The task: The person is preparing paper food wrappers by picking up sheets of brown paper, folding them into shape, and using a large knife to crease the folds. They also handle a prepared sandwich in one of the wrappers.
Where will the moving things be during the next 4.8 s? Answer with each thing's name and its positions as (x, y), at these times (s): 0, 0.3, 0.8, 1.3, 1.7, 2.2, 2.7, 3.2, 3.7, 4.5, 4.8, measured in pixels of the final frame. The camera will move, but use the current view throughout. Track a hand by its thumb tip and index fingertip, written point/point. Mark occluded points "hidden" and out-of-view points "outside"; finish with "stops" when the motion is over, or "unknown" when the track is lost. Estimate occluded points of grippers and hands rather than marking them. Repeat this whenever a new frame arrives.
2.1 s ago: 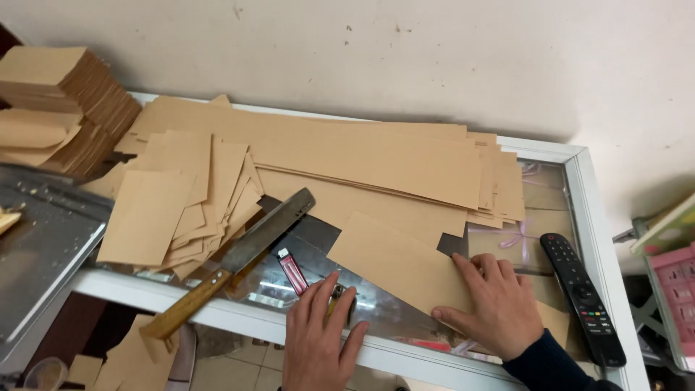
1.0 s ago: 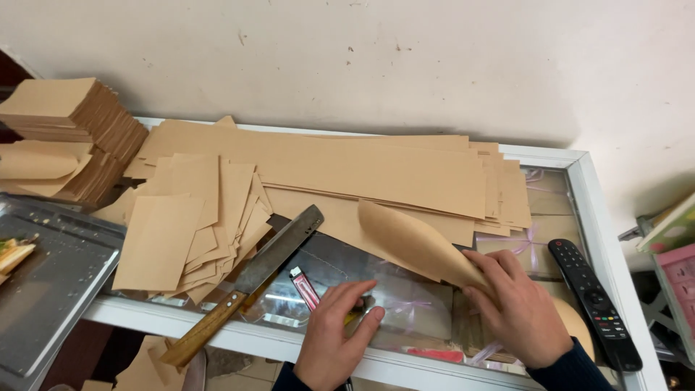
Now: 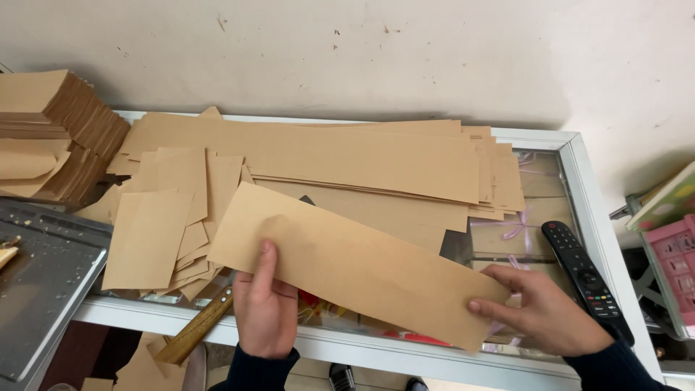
brown paper strip: (356, 266) (362, 270) (421, 288) (416, 282) (419, 281) (429, 291) stops
left hand: (267, 244)/(272, 224) (275, 250)/(275, 232) (394, 310)/(403, 255) (457, 327)/(460, 279) (493, 345)/(461, 282) (388, 303)/(388, 262) (385, 300)/(387, 263) stops
right hand: (470, 303)/(463, 293) (485, 289)/(483, 285) (469, 293)/(480, 307) (473, 289)/(463, 299) (467, 294)/(473, 304) (472, 295)/(474, 308) (475, 297)/(472, 309) (475, 298)/(474, 311) (475, 299)/(475, 312) (475, 298)/(482, 313) (475, 296)/(482, 313)

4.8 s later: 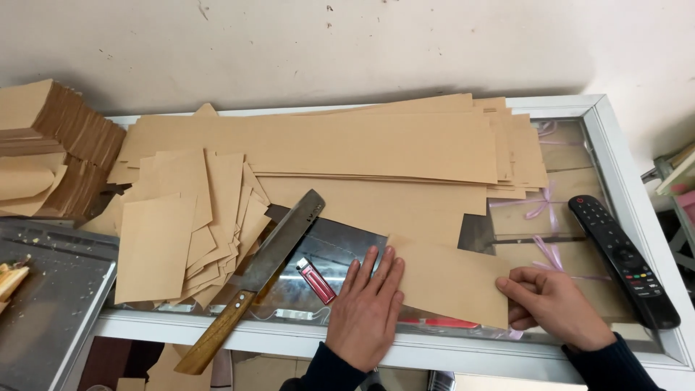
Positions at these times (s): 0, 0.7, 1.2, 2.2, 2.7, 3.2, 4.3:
brown paper strip: (450, 280) (443, 283) (429, 283) (437, 274) stops
red lighter: (316, 281) (316, 281) (316, 281) (310, 272) (336, 259) (373, 265) (372, 244)
left hand: (400, 293)/(402, 258) (387, 305)/(390, 267) (385, 305)/(387, 266) (320, 282)/(303, 268) (332, 277)/(328, 260) (371, 271)/(376, 263) (367, 251)/(369, 250)
right hand: (498, 281)/(506, 298) (496, 276)/(513, 298) (489, 260)/(507, 266) (396, 297)/(393, 273) (393, 303)/(394, 277) (388, 305)/(391, 279) (388, 299)/(393, 281)

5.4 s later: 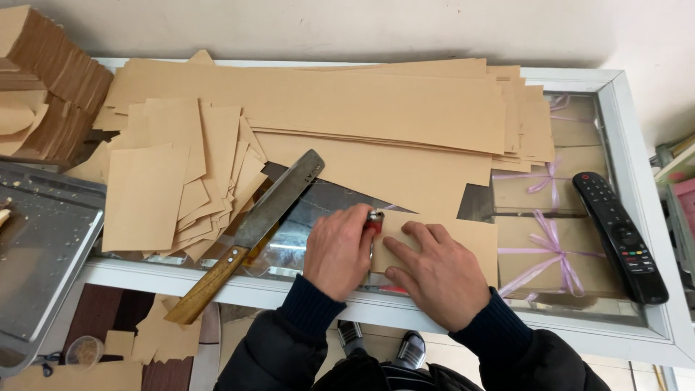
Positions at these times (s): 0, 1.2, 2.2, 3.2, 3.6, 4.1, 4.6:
brown paper strip: (438, 245) (437, 247) (436, 247) (435, 246) (430, 252) (435, 248) (455, 293)
red lighter: (374, 222) (367, 256) (371, 234) (373, 240) (345, 257) (330, 254) (326, 265)
left hand: (369, 228)/(369, 231) (365, 270)/(369, 263) (371, 239)/(370, 242) (372, 245)/(372, 243) (350, 271)/(347, 244) (334, 266)/(310, 228) (316, 279)/(298, 236)
right hand: (385, 271)/(389, 241) (391, 279)/(387, 245) (389, 286)/(388, 245) (392, 286)/(389, 247) (416, 276)/(409, 233) (458, 267)/(473, 218) (505, 330)/(509, 318)

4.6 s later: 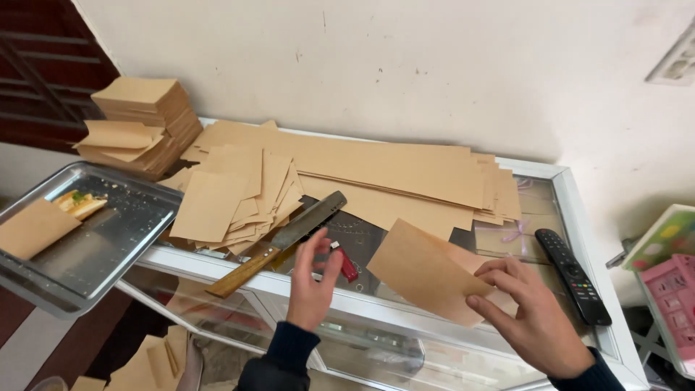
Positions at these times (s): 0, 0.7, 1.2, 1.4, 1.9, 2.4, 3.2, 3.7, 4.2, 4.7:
brown paper strip: (434, 274) outside outside outside outside (345, 326) (405, 292) (389, 287) (367, 286) (366, 288)
large knife with wooden handle: (285, 240) (285, 240) (285, 240) (285, 240) (285, 240) (285, 240) (274, 249) (253, 265) (233, 281) (229, 280)
left hand: (335, 255)/(325, 230) outside outside outside outside/(225, 384) (273, 288)/(279, 270) (251, 275)/(249, 235) (214, 291)/(210, 270) (193, 308)/(188, 286) (193, 305)/(187, 285)
right hand: (469, 300)/(473, 296) outside outside outside outside (346, 337)/(351, 346) (404, 291)/(393, 294) (388, 285)/(381, 290) (365, 284)/(360, 288) (363, 286)/(360, 288)

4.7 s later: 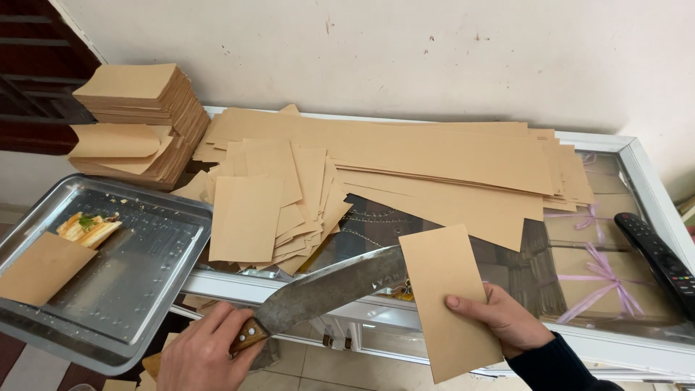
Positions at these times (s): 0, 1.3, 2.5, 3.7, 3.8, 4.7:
brown paper strip: (451, 302) (404, 317) (422, 333) (414, 344) (406, 347) (418, 347)
large knife with wooden handle: (293, 305) (312, 302) (313, 322) (323, 333) (331, 330) (303, 335)
left hand: (259, 339)/(249, 319) (286, 331)/(275, 309) (285, 351)/(275, 317) (296, 353)/(288, 324) (305, 353)/(298, 323) (276, 367)/(264, 332)
right hand: (450, 301)/(438, 299) (404, 323)/(397, 324) (423, 338)/(415, 338) (413, 352)/(408, 358) (405, 355)/(402, 364) (417, 353)/(413, 361)

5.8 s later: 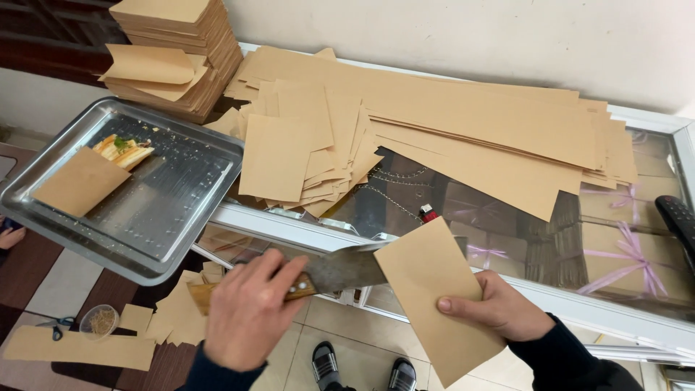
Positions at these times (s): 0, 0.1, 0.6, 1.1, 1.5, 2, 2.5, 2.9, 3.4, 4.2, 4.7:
brown paper strip: (440, 300) (445, 298) (443, 296) (432, 296) (424, 297) (431, 296) (433, 300) (408, 304) (412, 308) (423, 308) (422, 303)
large knife with wooden handle: (331, 272) (323, 273) (327, 270) (348, 268) (359, 266) (340, 270) (325, 270) (341, 265) (351, 262) (327, 266) (328, 258)
left hand: (308, 293)/(303, 261) (293, 298)/(291, 263) (305, 290)/(298, 261) (324, 289)/(321, 259) (337, 287)/(334, 255) (316, 290)/(310, 261) (293, 295)/(289, 264) (320, 283)/(315, 261) (325, 289)/(322, 261) (302, 290)/(296, 258) (302, 278)/(296, 251)
right hand: (441, 305)/(433, 310) (446, 302)/(436, 305) (445, 303)/(437, 307) (433, 307)/(421, 307) (426, 305)/(416, 309) (432, 304)/(422, 307) (434, 308)/(425, 314) (411, 313)/(400, 314) (415, 315)/(403, 314) (426, 315)/(415, 318) (427, 312)/(415, 315)

